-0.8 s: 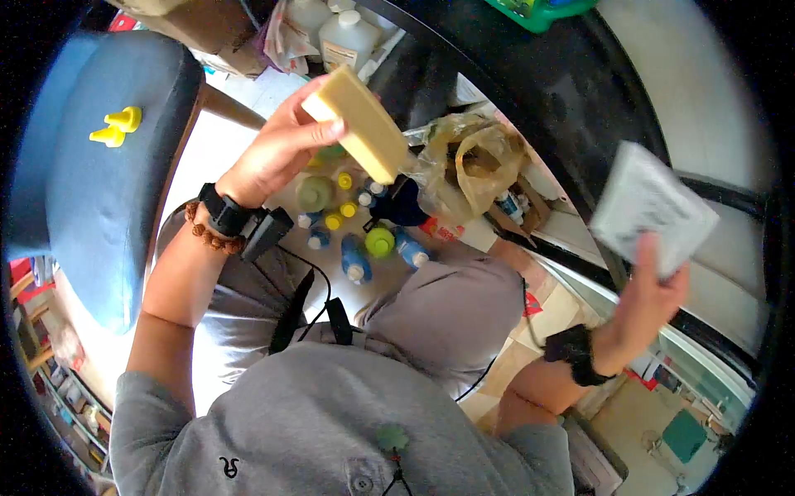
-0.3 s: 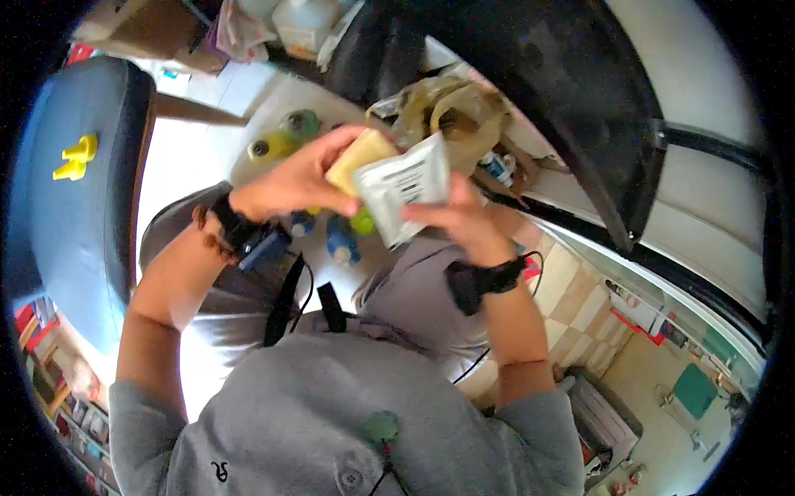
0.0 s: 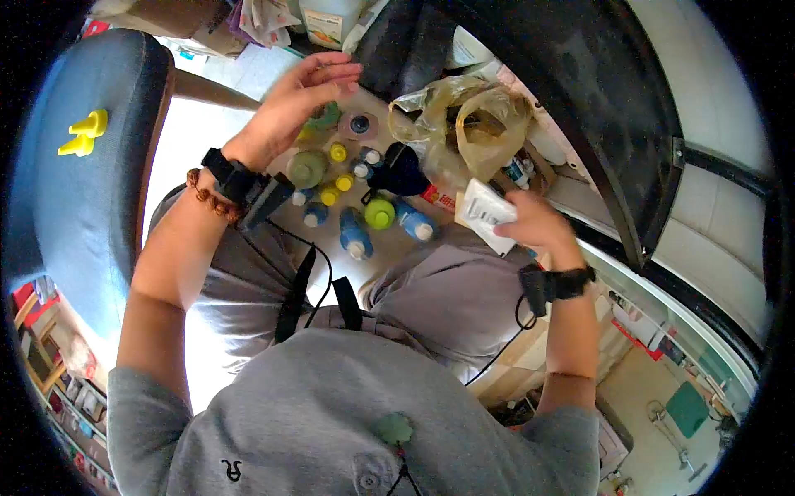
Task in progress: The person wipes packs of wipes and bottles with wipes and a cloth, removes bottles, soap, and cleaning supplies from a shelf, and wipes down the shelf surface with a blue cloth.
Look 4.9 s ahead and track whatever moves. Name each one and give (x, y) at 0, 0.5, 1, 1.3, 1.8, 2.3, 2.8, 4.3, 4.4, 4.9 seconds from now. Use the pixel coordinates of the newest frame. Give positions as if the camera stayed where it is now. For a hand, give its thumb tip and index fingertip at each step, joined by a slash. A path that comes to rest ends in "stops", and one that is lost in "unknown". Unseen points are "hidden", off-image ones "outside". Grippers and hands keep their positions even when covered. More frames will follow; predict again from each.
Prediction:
white printed packet: (488, 216) (458, 203) (446, 205) stops
dark blue cloth: (401, 171) (401, 171) (401, 171) (400, 176) (416, 181) (741, 293) (650, 83) (632, 61) (629, 63) (672, 169)
left hand: (343, 85)/(350, 60) (313, 76)/(320, 63) (318, 60)/(324, 78) (348, 119)/(351, 90) (354, 144)/(371, 114) (559, 236)/(579, 177) (567, 149)/(603, 63) (629, 145)/(633, 101) (620, 150)/(624, 106) (626, 230)/(621, 212)
right hand: (498, 232)/(502, 212) (464, 214)/(468, 193) (457, 201)/(454, 177) (422, 198)/(427, 185) (430, 186)/(442, 178) (715, 223)/(725, 177) (600, 18)/outside outside outside (652, 124)/(664, 123)

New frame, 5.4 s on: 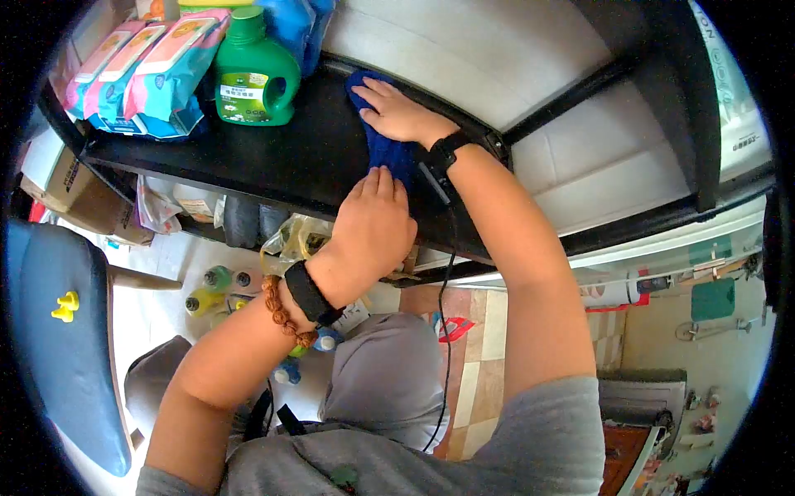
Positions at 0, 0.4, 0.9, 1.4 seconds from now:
dark blue cloth: (386, 143) (435, 164) (437, 156) (439, 156)
left hand: (405, 215)/(395, 182) (424, 228)/(426, 205) (417, 224)/(425, 202) (413, 224)/(413, 216)
right hand: (363, 112)/(356, 87) (443, 138)/(457, 124) (439, 109)/(439, 97) (460, 123)/(452, 108)

